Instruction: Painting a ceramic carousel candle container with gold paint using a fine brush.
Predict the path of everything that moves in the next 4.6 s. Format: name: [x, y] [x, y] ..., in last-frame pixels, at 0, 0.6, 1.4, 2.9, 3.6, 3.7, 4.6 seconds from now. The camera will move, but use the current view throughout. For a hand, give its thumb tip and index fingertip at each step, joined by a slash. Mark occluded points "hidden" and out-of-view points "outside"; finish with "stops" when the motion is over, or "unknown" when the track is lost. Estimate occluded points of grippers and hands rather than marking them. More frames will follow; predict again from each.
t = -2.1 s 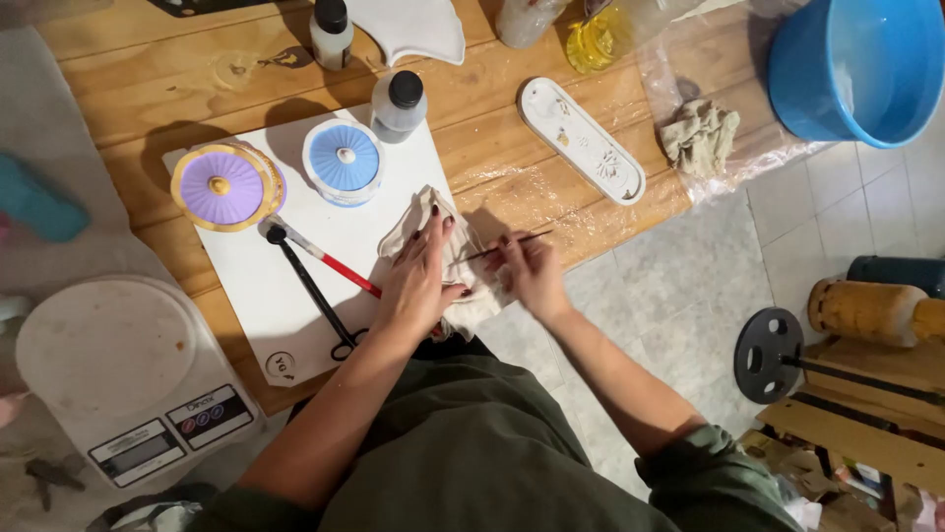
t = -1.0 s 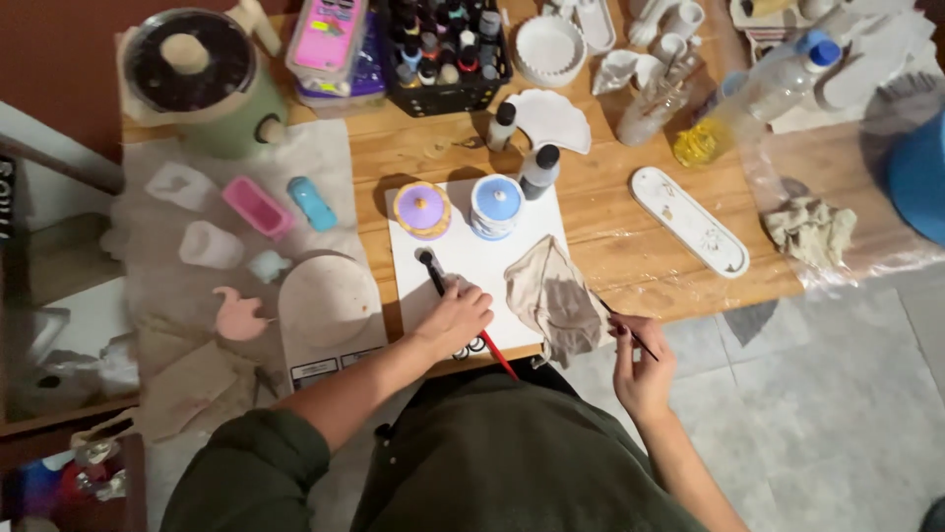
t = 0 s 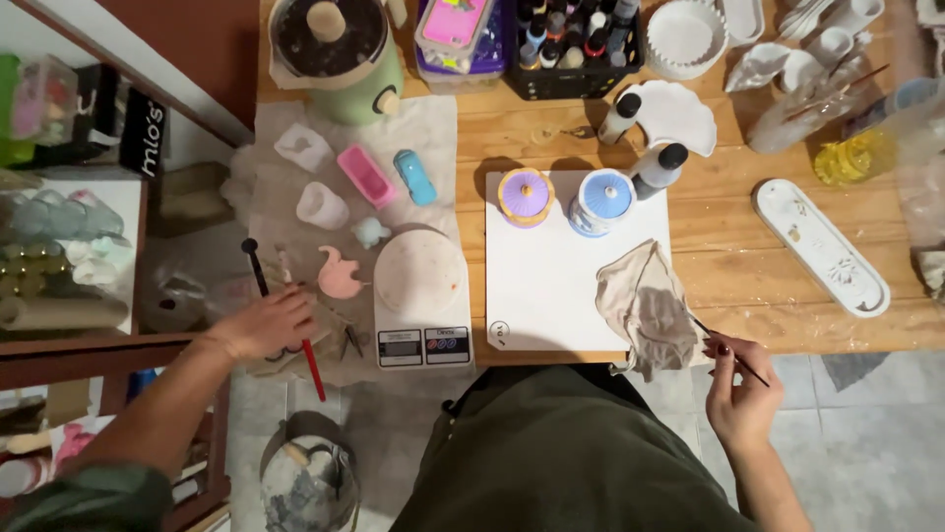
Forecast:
fine dark paintbrush: [732, 355] [728, 352] [728, 305] [706, 245] [712, 242] [718, 240] [716, 252]
black wick trimmer and red brush: [288, 321] [306, 304] [314, 284] stops
stained beige cloth: [650, 306] [650, 306] [658, 302] [656, 290] [674, 277] stops
left hand: [293, 326]/[309, 314] [283, 308]/[301, 290] [637, 325]/[650, 268] [634, 311]/[637, 298] [551, 171]/[555, 154] [559, 79]/[564, 56] [599, 316]/[610, 291]
right hand: [727, 346]/[717, 340] [723, 344]/[714, 340] [713, 306]/[705, 301] [693, 257]/[704, 260] [704, 277]/[708, 272] [699, 277]/[702, 272] [593, 351]/[582, 331]

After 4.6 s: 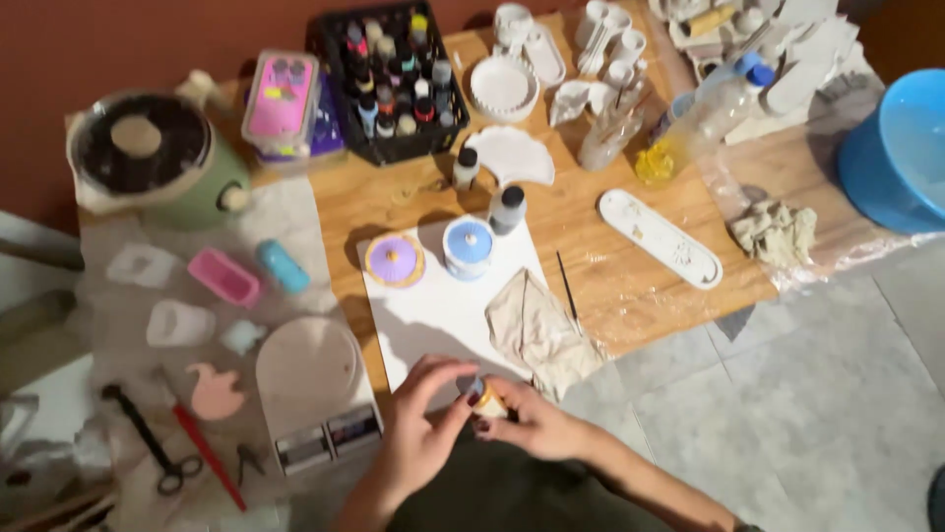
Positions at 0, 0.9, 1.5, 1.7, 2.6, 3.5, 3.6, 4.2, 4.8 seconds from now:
gold paint bottle: [492, 403] [500, 396] [517, 404] [516, 405] [512, 359] [536, 334] [532, 335] [513, 370] [505, 363]
small grey bottle cap: [472, 387] [477, 376] [487, 378] [484, 376] [480, 359] [505, 331] [475, 340] [466, 375] [465, 373]
left hand: [471, 397]/[474, 369] [477, 382]/[498, 370] [477, 386]/[487, 351] [476, 385]/[489, 363] [475, 340]/[474, 370] [502, 327]/[496, 327] [476, 327]/[473, 343] [466, 383]/[463, 365] [465, 384]/[461, 365]
right hand: [481, 426]/[469, 406] [493, 418]/[487, 399] [524, 388]/[509, 421] [519, 390]/[505, 424] [515, 362]/[502, 338] [544, 352]/[537, 317] [534, 347]/[531, 316] [505, 383]/[504, 353] [499, 375]/[498, 347]

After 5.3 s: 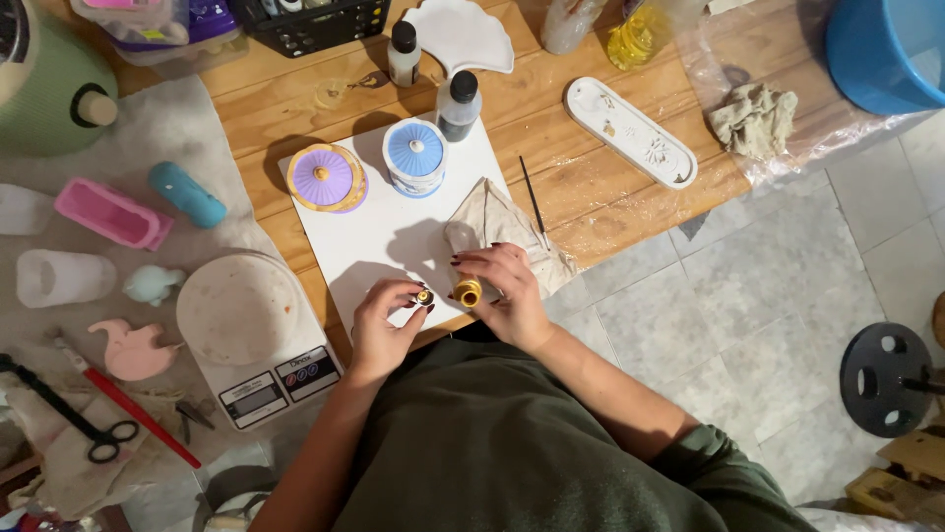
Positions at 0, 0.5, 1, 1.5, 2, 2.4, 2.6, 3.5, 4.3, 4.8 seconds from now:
gold paint bottle: [468, 291] [463, 285] [477, 282] [486, 284] [485, 286] [488, 290] [490, 286] [491, 263] [494, 276] [480, 295]
small grey bottle cap: [424, 297] [426, 296] [436, 291] [443, 278] [441, 283] [441, 289] [442, 286] [442, 273] [446, 284] [431, 284]
left hand: [426, 306]/[419, 287] [431, 306]/[426, 282] [427, 293]/[434, 283] [437, 286]/[438, 263] [428, 273]/[431, 296] [436, 286]/[439, 281] [434, 283]/[438, 279] [441, 277]/[448, 276] [450, 294]/[446, 271] [436, 240]/[431, 288]
right hand: [464, 293]/[461, 266] [478, 299]/[464, 268] [486, 291]/[473, 273] [482, 300]/[470, 264] [488, 296]/[477, 276] [484, 309]/[474, 269] [484, 303]/[474, 265] [496, 271]/[503, 239] [504, 272]/[498, 270] [488, 314]/[492, 289]

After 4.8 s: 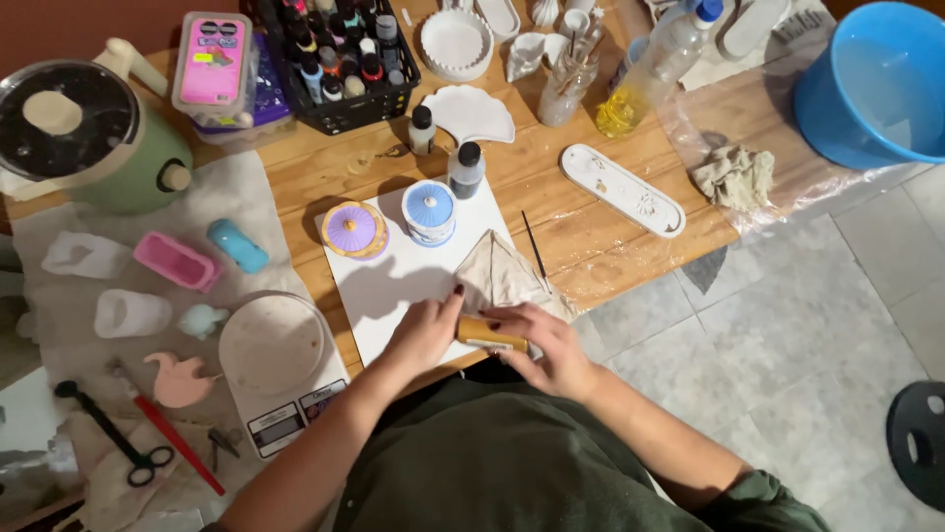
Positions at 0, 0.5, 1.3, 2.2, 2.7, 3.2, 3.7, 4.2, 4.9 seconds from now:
gold paint bottle: [492, 334] [496, 347] [500, 337] [646, 236] [591, 284] [499, 297] [510, 301] [593, 289] [770, 296]
small grey bottle cap: [449, 328] hidden hidden hidden [589, 301] [461, 306] [475, 302] [548, 251] [825, 247]
left hand: [452, 288]/[449, 332] [477, 321]/[469, 329] [469, 307]/[464, 327] [394, 269]/[438, 260] [423, 255]/[480, 248] [424, 261]/[495, 255] [429, 262]/[489, 256] [423, 264]/[473, 252] [421, 265]/[473, 248]
right hand: [497, 349]/[499, 325] [511, 316]/[515, 353] [520, 318]/[510, 336] [616, 251]/[632, 236] [518, 292]/[523, 281] [522, 298]/[520, 287] [535, 303]/[537, 293] [558, 335]/[570, 317] [578, 340]/[589, 320]

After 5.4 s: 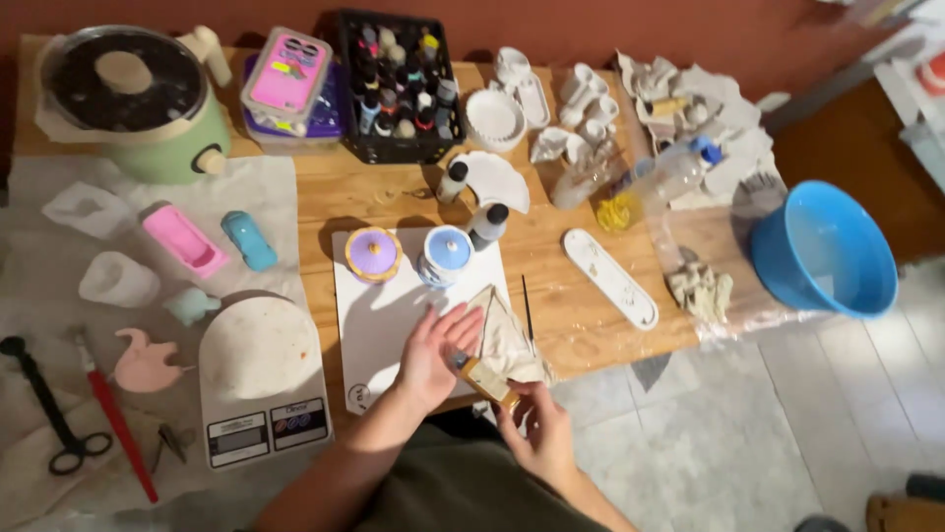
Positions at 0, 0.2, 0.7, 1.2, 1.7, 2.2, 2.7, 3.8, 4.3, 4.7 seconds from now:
gold paint bottle: [489, 383] [487, 377] [674, 337] [477, 380] [480, 367] [652, 290] [562, 380] [520, 346] [519, 340] [511, 378]
small grey bottle cap: [458, 361] [457, 357] [687, 295] [450, 354] [451, 347] [649, 253] hidden [506, 315] [492, 317] hidden
left hand: [430, 309]/[470, 306] [469, 331]/[479, 309] [408, 309]/[450, 297] [412, 314]/[456, 305] [447, 320]/[451, 307] [408, 306]/[442, 293] [410, 308]/[450, 293] [469, 334]/[468, 297] [458, 328]/[468, 302] [487, 356]/[473, 354]
right hand: [496, 406]/[508, 387] [498, 391]/[507, 372] [656, 369]/[667, 341] [489, 406]/[495, 380] [487, 390]/[497, 361] [610, 340]/[597, 339] [612, 379]/[600, 357] [547, 362]/[526, 359] [537, 343]/[525, 354] [520, 357]/[504, 398]

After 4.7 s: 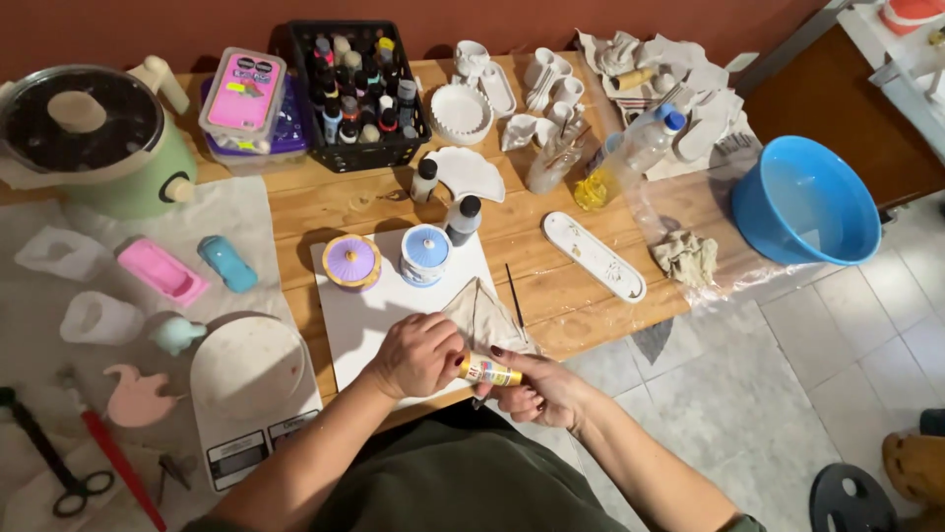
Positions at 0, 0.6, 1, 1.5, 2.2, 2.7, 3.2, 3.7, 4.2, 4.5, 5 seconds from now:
fine dark paintbrush: [515, 297] [515, 297] [515, 297] [515, 297] [515, 297] [515, 297] [515, 297] [504, 295] [532, 307] [558, 321] [568, 335]
gold paint bottle: [490, 371] [482, 347] [487, 350] [490, 355] [552, 357] [524, 341] [433, 325] [421, 320] stops
small grey bottle cap: hidden hidden hidden hidden [429, 385] [406, 376] [369, 383] [422, 375] [410, 356] stops
purple and gold carousel lid: [350, 259] [350, 259] [350, 259] [350, 259] [350, 259] [350, 259] [350, 259] [350, 259] [350, 259] [350, 259] [329, 268]
left hand: [463, 352]/[450, 352] [443, 319]/[446, 346] [443, 321]/[443, 350] [450, 320]/[446, 351] [445, 344]/[418, 394] [397, 352]/[397, 397] [362, 396]/[365, 379] [417, 389]/[412, 370] [382, 386]/[367, 364] [362, 351]/[319, 314] [354, 300]/[280, 261]
right hand: [499, 350]/[486, 392] [491, 367]/[485, 330] [495, 363]/[492, 332] [526, 355]/[502, 332] [569, 384]/[568, 345] [538, 367]/[508, 336] [424, 345]/[437, 319] [516, 315]/[519, 315] [534, 315]/[541, 315] [553, 343]/[553, 349] [555, 357]/[559, 355]

